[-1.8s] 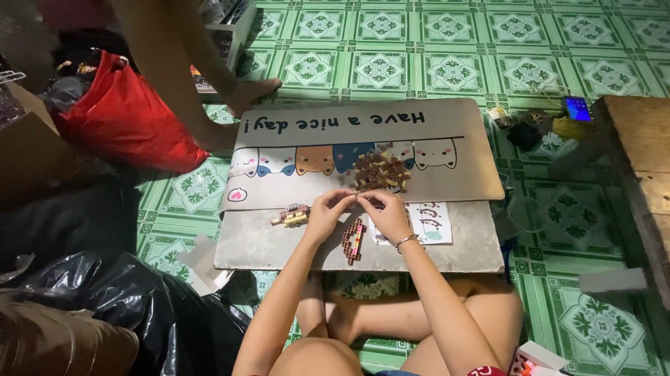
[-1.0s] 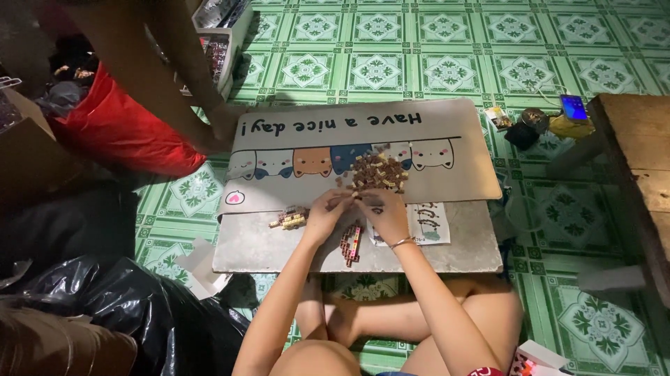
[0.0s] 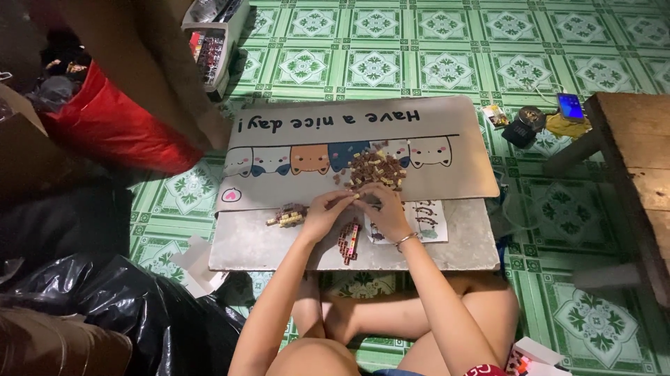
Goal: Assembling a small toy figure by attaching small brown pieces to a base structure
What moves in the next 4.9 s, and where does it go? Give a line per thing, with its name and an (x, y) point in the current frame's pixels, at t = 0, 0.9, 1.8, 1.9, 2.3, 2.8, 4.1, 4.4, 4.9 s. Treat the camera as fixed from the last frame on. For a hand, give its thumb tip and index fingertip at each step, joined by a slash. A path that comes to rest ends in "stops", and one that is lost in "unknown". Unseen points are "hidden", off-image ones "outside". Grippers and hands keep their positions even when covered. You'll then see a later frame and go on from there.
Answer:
left hand: (351, 195)/(355, 192) (352, 197)/(354, 194) (352, 199)/(354, 195) (353, 199)/(356, 197) (351, 198)/(355, 195) (350, 191)/(350, 190) (351, 195)/(351, 190) (341, 190)/(345, 186) (328, 195)/(333, 172)

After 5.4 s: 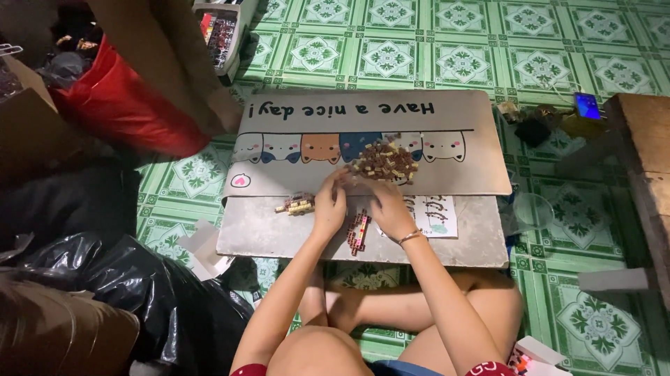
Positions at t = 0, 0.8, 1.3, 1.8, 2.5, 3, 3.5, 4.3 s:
flat brown brick base structure: (358, 232) (363, 199) (365, 203) (366, 203) (369, 217) stops
thin yellow, pink and brown brick strip: hidden hidden hidden hidden (340, 190) (360, 184) (361, 190) (359, 191)
left hand: (337, 185)/(345, 167) (371, 198)/(362, 181) (371, 197)/(365, 181) (370, 196)/(366, 182) (350, 186)/(351, 181) (359, 188)/(362, 180) stops

